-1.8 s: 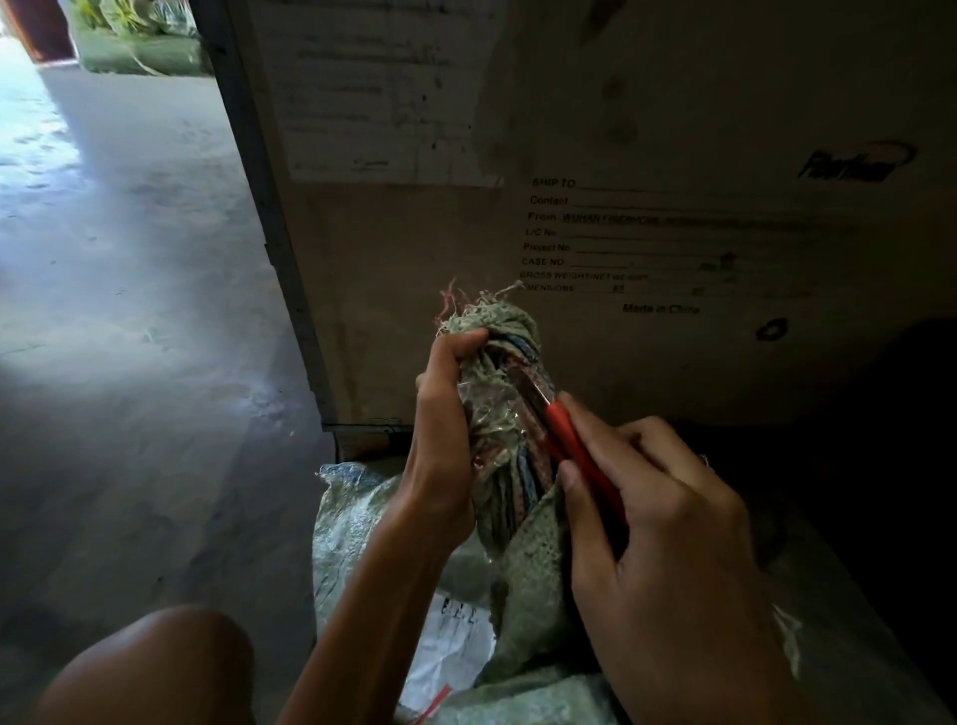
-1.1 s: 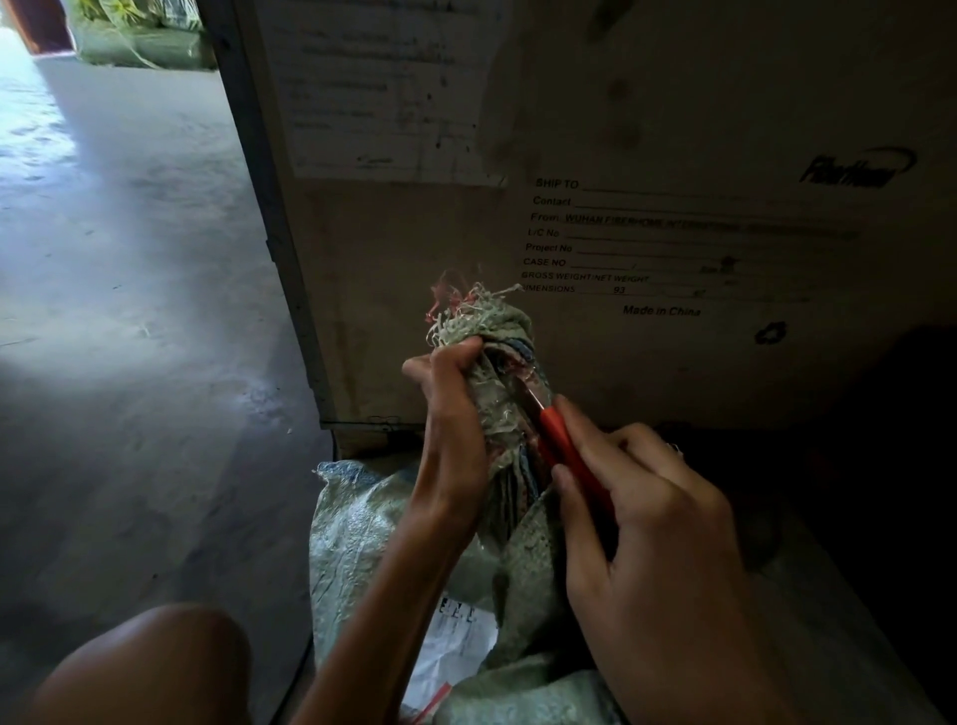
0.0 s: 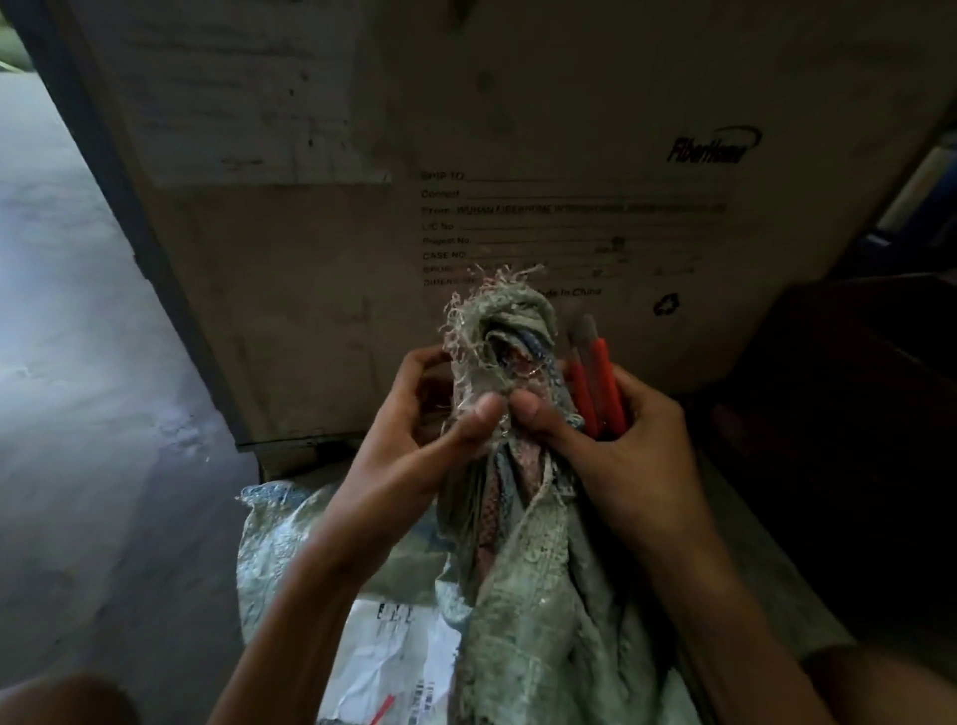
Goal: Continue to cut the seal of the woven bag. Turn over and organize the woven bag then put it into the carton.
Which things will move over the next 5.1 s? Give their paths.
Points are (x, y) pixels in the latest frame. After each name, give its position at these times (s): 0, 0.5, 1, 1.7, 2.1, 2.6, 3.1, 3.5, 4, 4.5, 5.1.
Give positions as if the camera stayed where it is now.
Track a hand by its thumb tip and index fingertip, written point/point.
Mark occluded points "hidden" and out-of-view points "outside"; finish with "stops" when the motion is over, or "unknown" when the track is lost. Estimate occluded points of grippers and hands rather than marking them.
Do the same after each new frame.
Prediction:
green striped woven bag: (516, 561) (501, 566) (491, 566) (477, 613) (488, 639) (492, 645) (457, 607) (469, 556) (565, 534) (561, 479) (399, 435)
red utility knife: (597, 381) (605, 390) (577, 390) (654, 423) (739, 558) outside (696, 697) stops
left hand: (492, 397)/(481, 359) (456, 418)/(480, 399) (456, 378)/(476, 388) (459, 448)/(430, 396) (486, 503)/(463, 447) (488, 512)/(450, 463) (421, 459)/(393, 471) (464, 434)/(434, 402) (572, 444)/(551, 444) (557, 468)/(501, 401) (351, 390)/(401, 375)
right hand: (515, 404)/(535, 369) (549, 428)/(532, 405) (504, 460)/(533, 387) (573, 444)/(614, 385) (718, 562)/(733, 562) (711, 649)/(705, 657) (634, 411)/(619, 400) (503, 312)/(483, 345) (605, 313)/(620, 321) (507, 293)/(537, 302) (428, 337)/(458, 376)

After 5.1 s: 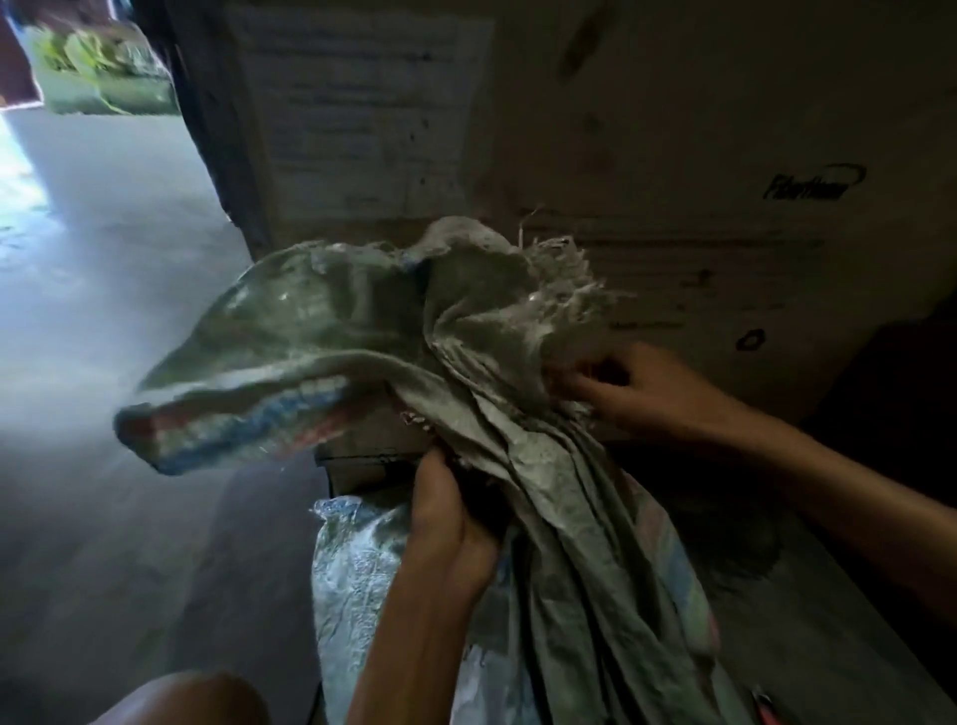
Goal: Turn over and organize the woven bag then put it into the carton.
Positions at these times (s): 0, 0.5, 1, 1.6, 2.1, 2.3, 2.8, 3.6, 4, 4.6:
green striped woven bag: (501, 463) (536, 482) (555, 535) (547, 556) (543, 548) (555, 570) (573, 610) (580, 587) (573, 585) (538, 603)
left hand: (451, 416)/(498, 403) (532, 399)/(506, 386) (485, 440)/(470, 408) (420, 376)/(481, 376) (409, 418)/(423, 424) (394, 443)/(408, 453) (499, 475)/(514, 480) (438, 472)/(457, 468) (483, 403)/(489, 428) (397, 447)/(404, 437)
right hand: (544, 370)/(560, 408) (554, 285)/(575, 341) (611, 309)/(570, 345) (647, 354)/(628, 370) (638, 350)/(641, 370) (686, 369)/(691, 395) (624, 410)/(574, 403) (688, 405)/(658, 390) (614, 368)/(599, 344) (652, 431)/(648, 429)

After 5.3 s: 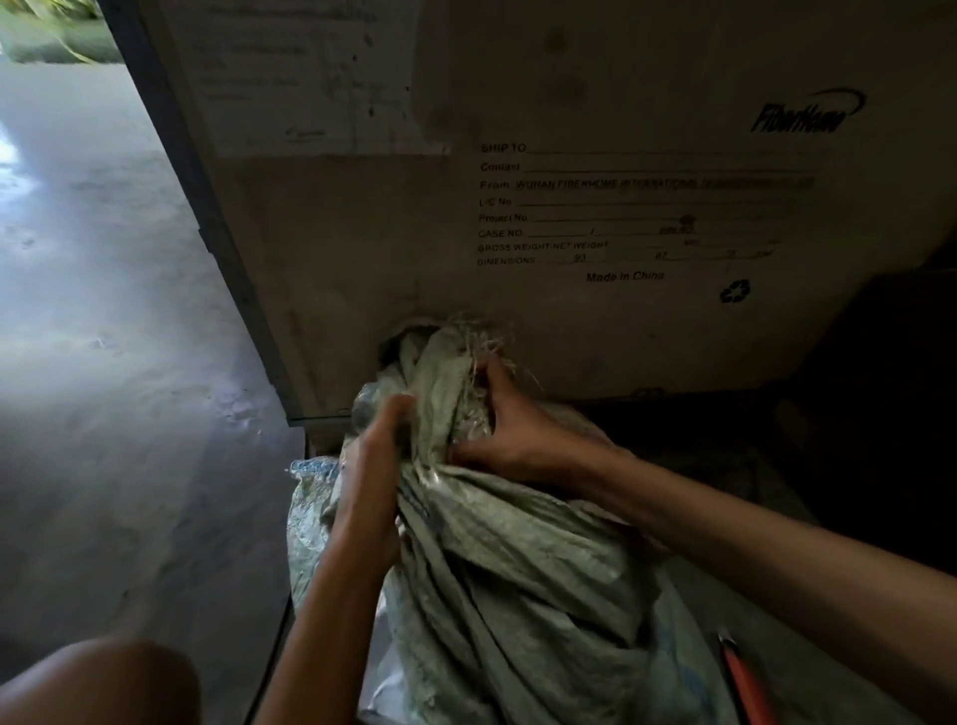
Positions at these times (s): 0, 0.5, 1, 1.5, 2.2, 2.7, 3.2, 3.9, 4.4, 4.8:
green striped woven bag: (501, 553) (496, 549) (543, 385) hidden hidden hidden hidden hidden hidden outside
left hand: (417, 399)/(438, 420) (413, 445)/(405, 426) (235, 170)/(230, 191) unknown
right hand: (429, 449)/(459, 357) (522, 396)/(516, 408) outside unknown

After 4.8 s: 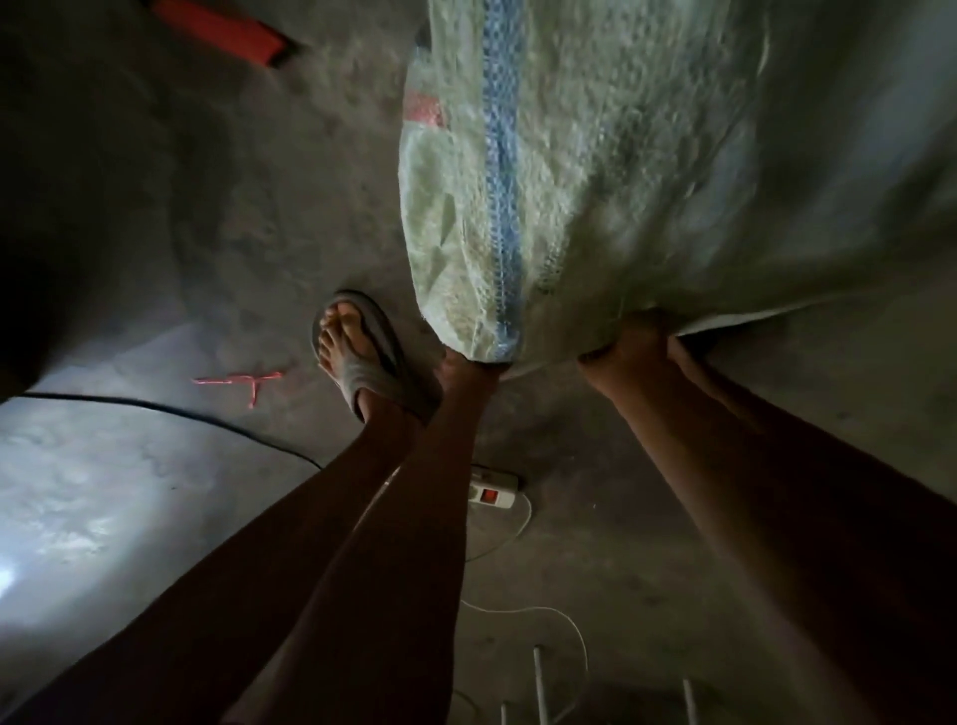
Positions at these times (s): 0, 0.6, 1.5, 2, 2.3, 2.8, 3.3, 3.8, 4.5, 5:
green striped woven bag: (628, 157) hidden outside outside outside hidden hidden hidden hidden hidden

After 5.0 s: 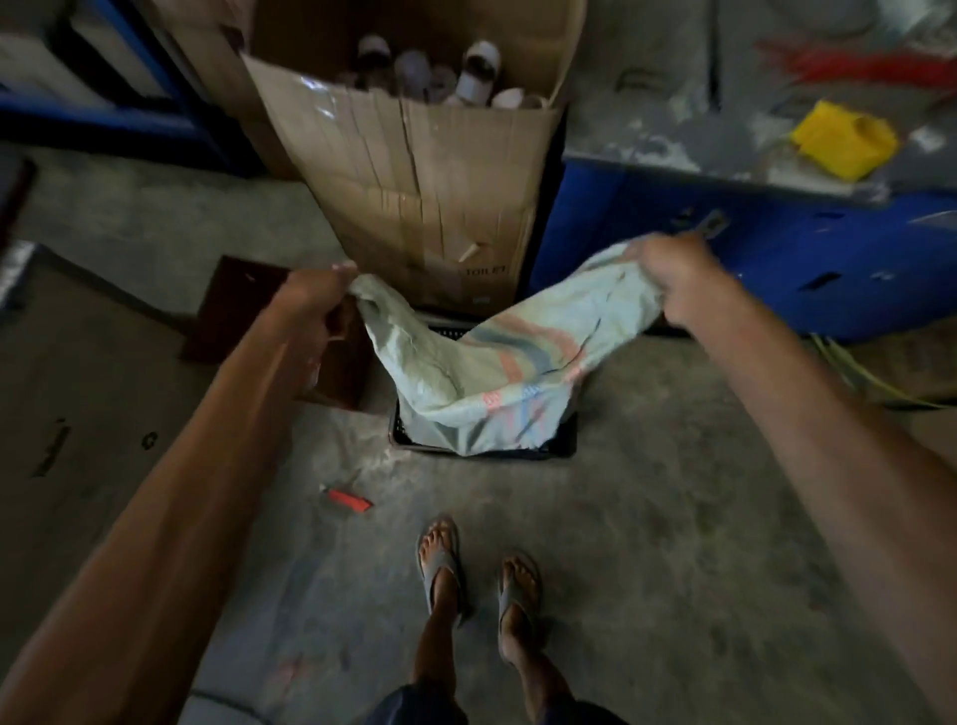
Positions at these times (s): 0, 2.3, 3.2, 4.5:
green striped woven bag: (493, 374) (558, 333) (617, 269) outside
left hand: (356, 263)/(358, 281) outside unknown
right hand: (629, 253)/(640, 249) outside outside unknown

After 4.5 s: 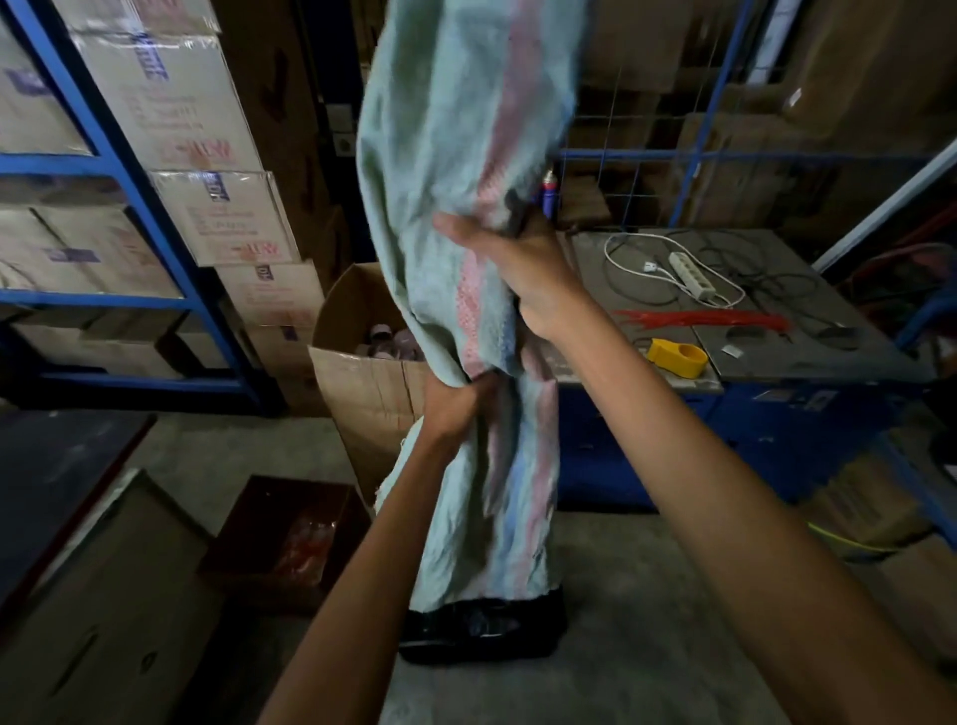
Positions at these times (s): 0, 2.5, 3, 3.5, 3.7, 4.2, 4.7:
green striped woven bag: (471, 314) (448, 388) (516, 386) (394, 556) (276, 584) (189, 529) (240, 506)
left hand: (504, 381)/(481, 351) (390, 347)/(373, 359) (492, 439)/(460, 366) (376, 585)/(334, 564) (268, 610)/(248, 614) (172, 550)/(187, 541) (230, 524)/(238, 523)
right hand: (434, 228)/(452, 207) (496, 436)/(514, 359) (515, 355)/(536, 272) (376, 508)/(396, 458) (311, 587)/(323, 514) (192, 543)/(230, 469) (243, 506)/(259, 473)

